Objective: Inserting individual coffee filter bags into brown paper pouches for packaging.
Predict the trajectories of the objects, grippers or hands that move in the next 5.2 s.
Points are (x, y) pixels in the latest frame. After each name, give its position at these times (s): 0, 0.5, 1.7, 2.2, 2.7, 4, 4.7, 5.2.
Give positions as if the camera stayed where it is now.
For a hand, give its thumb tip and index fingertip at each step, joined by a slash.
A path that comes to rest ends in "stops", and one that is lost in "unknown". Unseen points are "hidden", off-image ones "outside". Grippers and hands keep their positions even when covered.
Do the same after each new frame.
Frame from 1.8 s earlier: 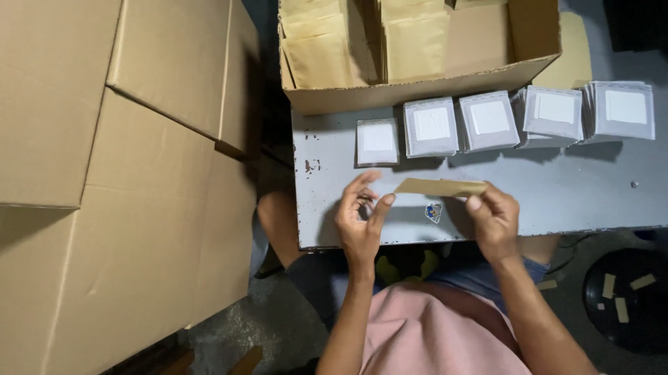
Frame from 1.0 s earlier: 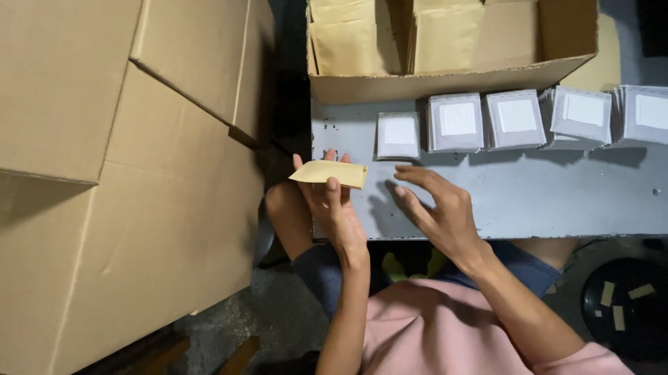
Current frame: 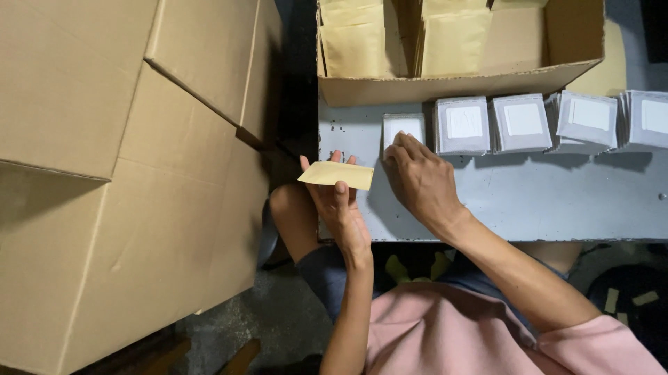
brown paper pouch: (337, 175) (339, 175) (381, 178) (373, 178) (376, 176) (384, 177) stops
white coffee filter bag: (404, 133) (405, 132) (436, 192) (430, 188) (431, 185) (424, 187) (420, 184) hidden
left hand: (341, 180)/(300, 161) (344, 181)/(300, 161) (372, 175)/(356, 159) (369, 174)/(340, 162) (377, 172)/(341, 160) (388, 176)/(354, 166) (385, 176)/(360, 170) (388, 176)/(358, 169)
right hand: (395, 162)/(386, 155) (397, 152)/(391, 150) (438, 195)/(446, 192) (442, 189)/(441, 185) (445, 186)/(441, 179) (441, 186)/(429, 180) (431, 188)/(436, 176) (427, 188)/(428, 181)

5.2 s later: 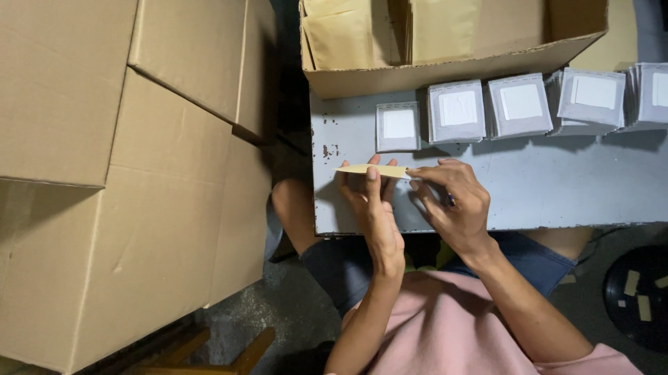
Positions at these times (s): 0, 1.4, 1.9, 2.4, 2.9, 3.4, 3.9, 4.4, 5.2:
brown paper pouch: (373, 170) (384, 172) (432, 186) (451, 168) (555, 7) outside outside outside outside
brown paper pouch: (616, 40) (616, 40) (616, 40) (616, 40) (616, 40) (616, 40) (616, 40) (616, 40) (641, 1)
left hand: (372, 169)/(345, 163) (369, 172)/(369, 160) (422, 182)/(411, 164) (441, 153)/(432, 157) outside outside outside outside (473, 101)/(469, 73)
right hand: (413, 179)/(412, 173) (415, 184)/(435, 159) (444, 181)/(452, 170) (474, 183)/(474, 171) outside outside outside outside outside

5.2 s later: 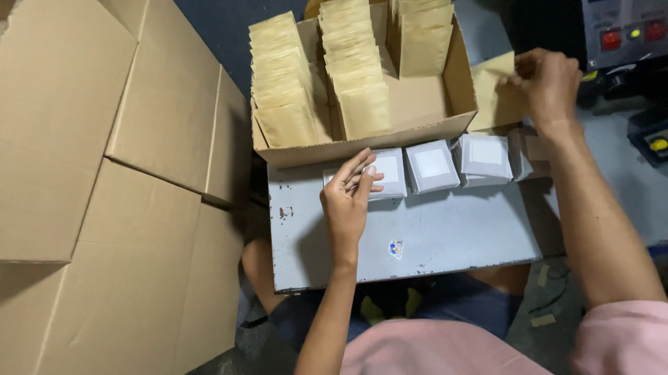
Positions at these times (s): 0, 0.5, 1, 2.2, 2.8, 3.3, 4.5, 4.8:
brown paper pouch: (498, 91) (501, 77) (397, 183) (368, 210) (369, 211) (373, 219) (372, 238) (366, 238)
left hand: (370, 171)/(367, 151) (401, 185)/(385, 156) (368, 198)/(369, 205) (339, 220)/(338, 216) (340, 220)/(339, 219) (333, 223)/(340, 223) (332, 235)/(333, 232) (326, 235)/(329, 233)
right hand: (507, 78)/(515, 61) (515, 97)/(543, 91) (429, 188)/(429, 180) (404, 222)/(419, 195) (400, 225)/(411, 205) (404, 224)/(405, 219) (407, 235)/(392, 229) (397, 241)/(383, 240)

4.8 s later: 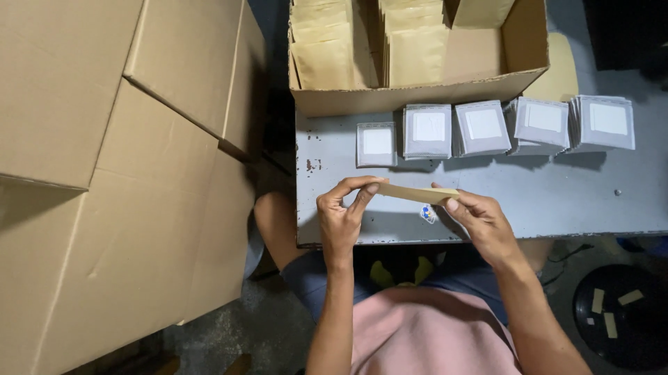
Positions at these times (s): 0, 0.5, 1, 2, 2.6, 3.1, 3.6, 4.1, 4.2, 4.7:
brown paper pouch: (416, 194) (415, 192) (412, 182) (301, 178) (314, 175) (323, 174) (329, 177) (308, 175) stops
white coffee filter bag: (376, 144) (376, 144) (376, 144) (376, 144) (376, 144) (376, 144) (376, 144) (376, 144) (376, 144) (368, 160)
left hand: (380, 184)/(384, 182) (380, 186)/(381, 182) (362, 183)/(338, 150) (316, 181)/(265, 167) (335, 183)/(282, 159) (341, 182)/(296, 152) (350, 184)/(297, 157) (325, 174)/(272, 173) (318, 174)/(266, 175) (318, 179)/(269, 177)
right hand: (448, 200)/(431, 198) (460, 188)/(441, 185) (441, 208)/(433, 193) (352, 191)/(345, 178) (351, 195)/(350, 180) (346, 202)/(332, 188) (346, 214)/(335, 193) (360, 185)/(352, 177) (354, 180)/(351, 162) (359, 188)/(360, 174)

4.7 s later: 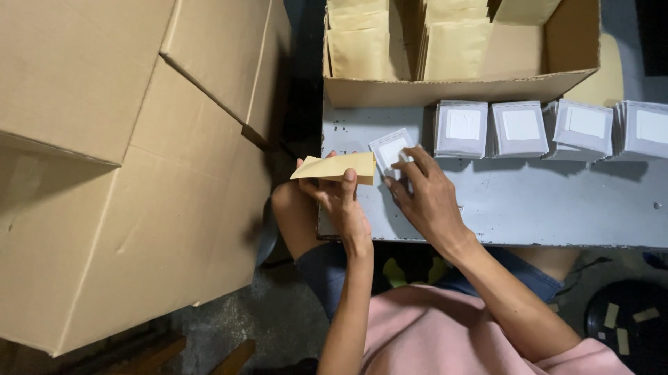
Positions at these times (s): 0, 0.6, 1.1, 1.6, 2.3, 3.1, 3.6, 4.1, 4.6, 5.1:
brown paper pouch: (335, 167) (333, 168) (334, 168) (338, 167) (355, 165) (361, 167) (422, 146) (450, 160) (457, 187) (490, 152)
white coffee filter bag: (396, 153) (394, 156) (406, 160) (411, 177) (404, 179) hidden hidden hidden hidden hidden
left hand: (351, 169)/(298, 164) (349, 169)/(294, 164) (351, 169)/(298, 165) (355, 170)/(302, 162) (377, 175)/(321, 152) (377, 178)/(330, 151) (390, 175)/(385, 177) (418, 185)/(413, 210) (442, 162)/(435, 177) (481, 121)/(472, 141)
right hand: (390, 181)/(393, 167) (396, 182)/(390, 156) (406, 176)/(418, 151) (416, 180)/(422, 179) (412, 179)/(411, 177) (399, 194)/(396, 163) (449, 160)/(508, 134) (450, 162)/(456, 152) (451, 191)/(454, 176) (494, 191)/(490, 153)

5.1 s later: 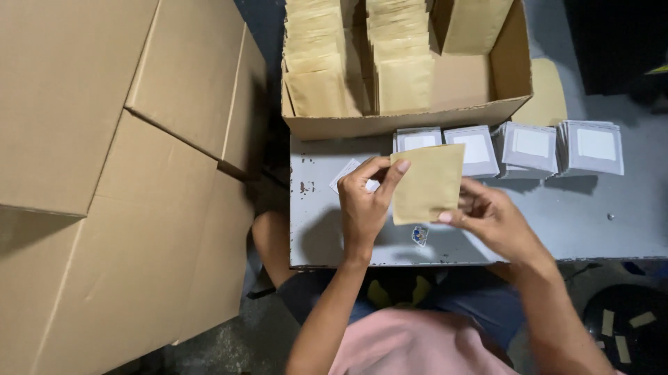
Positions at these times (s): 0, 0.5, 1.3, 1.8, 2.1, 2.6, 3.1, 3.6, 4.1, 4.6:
brown paper pouch: (427, 183) (490, 81) (479, 23) (479, 23) (474, 34) stops
brown paper pouch: (544, 94) (544, 94) (544, 94) (544, 94) (544, 94) (548, 85) (599, 51) (411, 196) (405, 225) (399, 229)
left hand: (405, 160)/(403, 178) (473, 71)/(479, 63) (465, 16)/outside (461, 16)/outside (450, 29)/outside (411, 115)/(405, 94) (426, 142)/(418, 119) (384, 198)/(376, 222) (369, 209)/(377, 225) (359, 214)/(367, 231)
right hand: (436, 220)/(431, 184) (531, 68)/(546, 69) (515, 2)/outside outside (536, 81)/(560, 50) (539, 93)/(577, 50) (613, 76)/(652, 79) (445, 202)/(437, 202) (437, 204)/(431, 226) (420, 217)/(420, 222)

